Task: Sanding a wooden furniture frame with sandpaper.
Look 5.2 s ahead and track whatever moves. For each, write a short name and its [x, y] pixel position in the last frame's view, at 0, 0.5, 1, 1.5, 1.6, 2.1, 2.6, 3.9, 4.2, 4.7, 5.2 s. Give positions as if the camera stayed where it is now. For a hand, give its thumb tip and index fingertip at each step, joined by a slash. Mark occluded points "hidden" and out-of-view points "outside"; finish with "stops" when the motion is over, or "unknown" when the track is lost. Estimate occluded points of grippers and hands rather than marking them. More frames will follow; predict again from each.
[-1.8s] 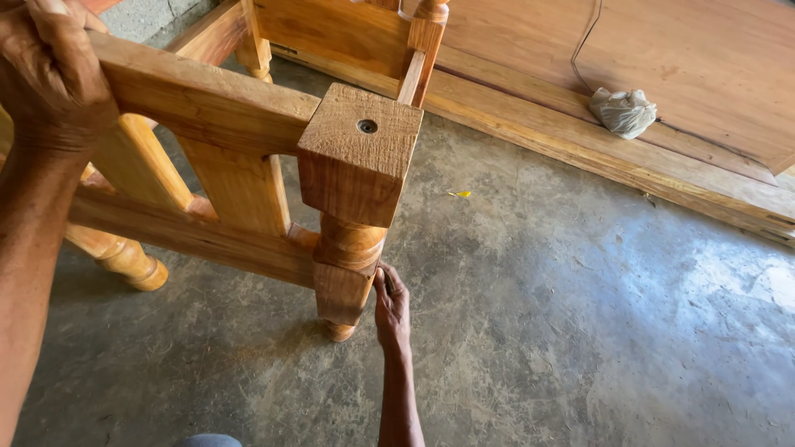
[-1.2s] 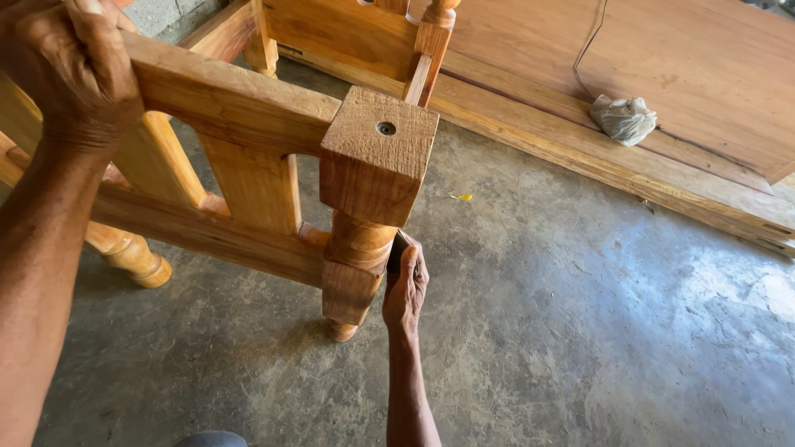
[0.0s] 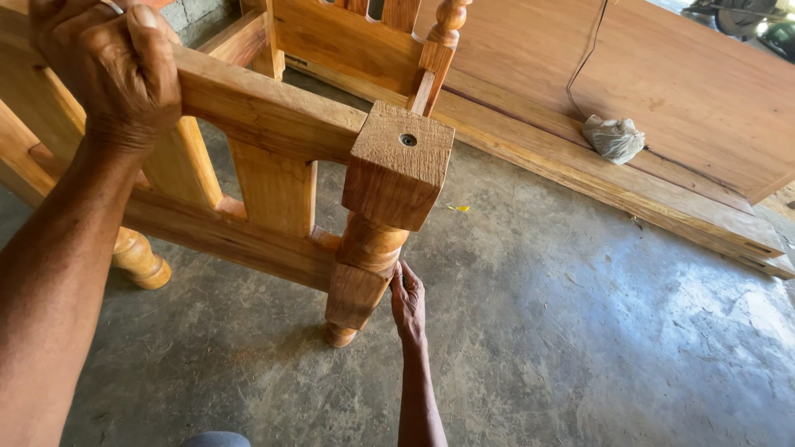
folded dark sandpaper: hidden [409, 261] [397, 268] [400, 266] [401, 266] [403, 265] hidden [393, 257] [368, 280] [386, 274] [411, 268]
left hand: [135, 25]/[157, 65] [151, 45]/[164, 71] [148, 36]/[163, 69] [158, 28]/[160, 56] [162, 26]/[161, 59] [150, 28]/[160, 62] [139, 45]/[152, 69] [140, 36]/[145, 66] [168, 66]/[173, 48] [143, 47]/[159, 72] [149, 35]/[163, 59]
right hand: [395, 263]/[385, 255] [421, 235]/[403, 224] [414, 247]/[409, 227] [406, 193]/[390, 187] [399, 190]/[384, 185] [418, 235]/[416, 237] [399, 242]/[405, 220] [388, 287]/[390, 257] [366, 284]/[362, 266] [380, 268]/[377, 261] [402, 254]/[400, 248]

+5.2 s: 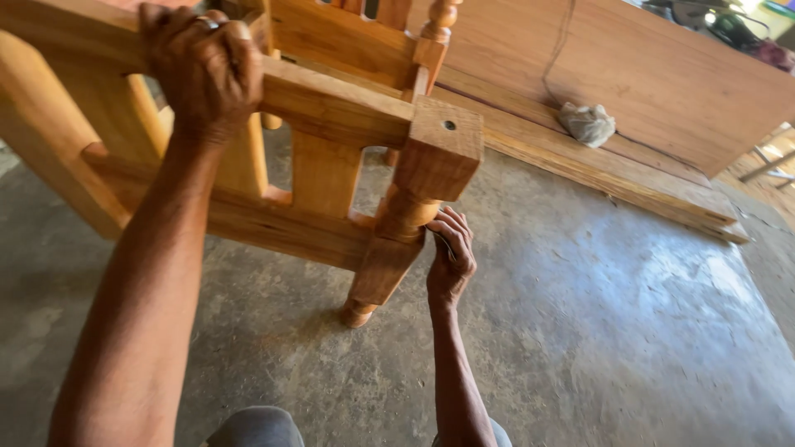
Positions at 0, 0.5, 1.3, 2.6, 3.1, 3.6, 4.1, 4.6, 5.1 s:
folded dark sandpaper: [442, 241] [426, 243] [381, 252] [446, 239] [465, 221] [468, 212] [471, 203] [446, 258] [431, 249]
left hand: [223, 34]/[228, 55] [244, 28]/[246, 57] [248, 27]/[249, 57] [245, 20]/[250, 49] [251, 20]/[254, 47] [254, 21]/[255, 43] [252, 20]/[254, 47] [244, 23]/[252, 46] [244, 25]/[252, 51]
right hand: [433, 230]/[432, 224] [426, 241]/[424, 232] [376, 239]/[376, 225] [445, 231]/[439, 229] [455, 206]/[452, 212] [467, 185]/[472, 175] [461, 199]/[466, 206] [441, 251]/[438, 262] [423, 238]/[424, 243]

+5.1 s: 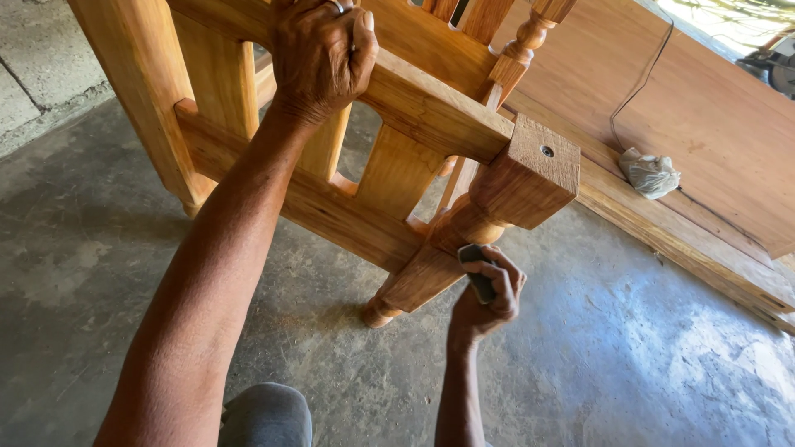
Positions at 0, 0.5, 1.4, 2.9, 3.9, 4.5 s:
folded dark sandpaper: [478, 272] [501, 273] [442, 248] [449, 245] hidden hidden
left hand: [355, 20]/[353, 45] [370, 16]/[362, 23] [418, 259]/[427, 226] [432, 250]/[441, 217] [455, 166]/[477, 185] [450, 162]/[470, 169]
right hand: [472, 259]/[473, 265] [505, 273]/[504, 261] [464, 322]/[469, 310] [450, 332]/[453, 324] stops

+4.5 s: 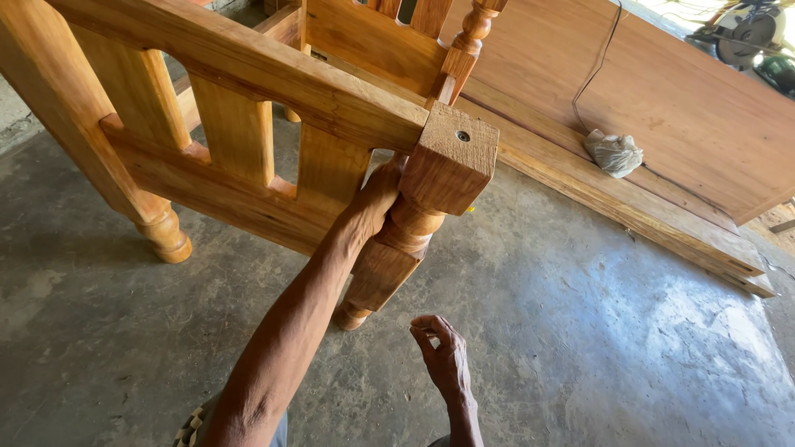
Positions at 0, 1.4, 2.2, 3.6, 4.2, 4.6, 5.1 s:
left hand: [386, 156]/[415, 162] [406, 178]/[425, 180] [391, 158]/[422, 163] [468, 272]/[407, 214] [449, 267]/[406, 215] [433, 264]/[404, 206] [411, 232]/[398, 195]
right hand: [414, 328]/[416, 323] [408, 334]/[411, 329] [403, 340]/[405, 335] [401, 345]/[403, 336] [451, 290]/[452, 280] [438, 269]/[442, 250] [440, 223]/[458, 216]

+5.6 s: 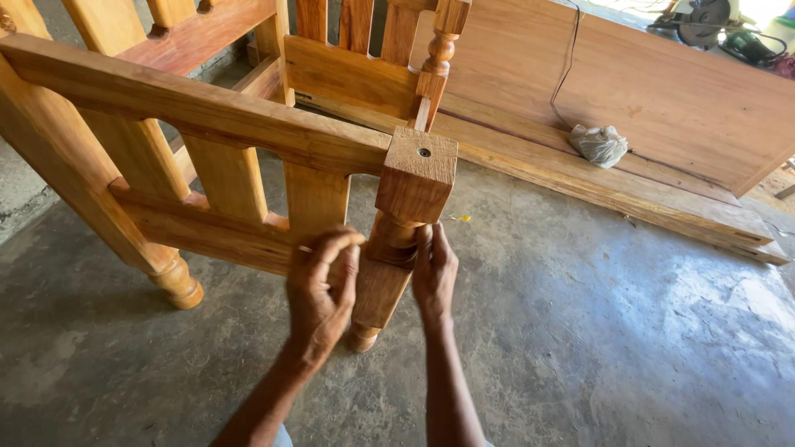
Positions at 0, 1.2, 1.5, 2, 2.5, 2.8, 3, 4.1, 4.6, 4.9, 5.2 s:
folded dark sandpaper: hidden [408, 247] [430, 235] [426, 237] [426, 238] [426, 239] [401, 255] [389, 278] [418, 268] [401, 271] [429, 255]
left hand: [356, 247]/[363, 242] [293, 111]/[292, 113] [293, 111]/[291, 114] [289, 114]/[284, 116] stops
right hand: [423, 227]/[422, 216] [382, 255]/[430, 226] [457, 223]/[425, 235] [450, 241]/[432, 212] [421, 208]/[418, 204] [418, 240]/[429, 214] [405, 268]/[419, 236] [391, 276]/[386, 267] [419, 265]/[419, 247] [407, 272]/[399, 259] [426, 245]/[422, 238]

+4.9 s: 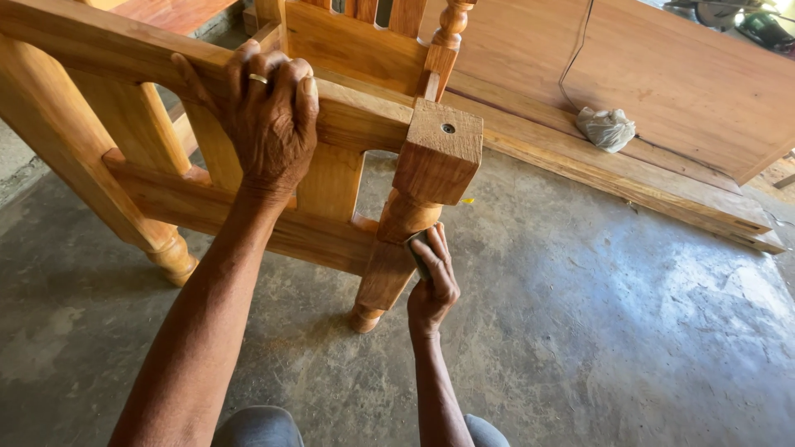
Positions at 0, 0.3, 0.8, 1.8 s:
folded dark sandpaper: [419, 252] [444, 236] [432, 250] [433, 246]
right hand: [424, 253]/[417, 240] [442, 226]/[437, 219] [447, 265]/[444, 221] [422, 260]/[443, 222]

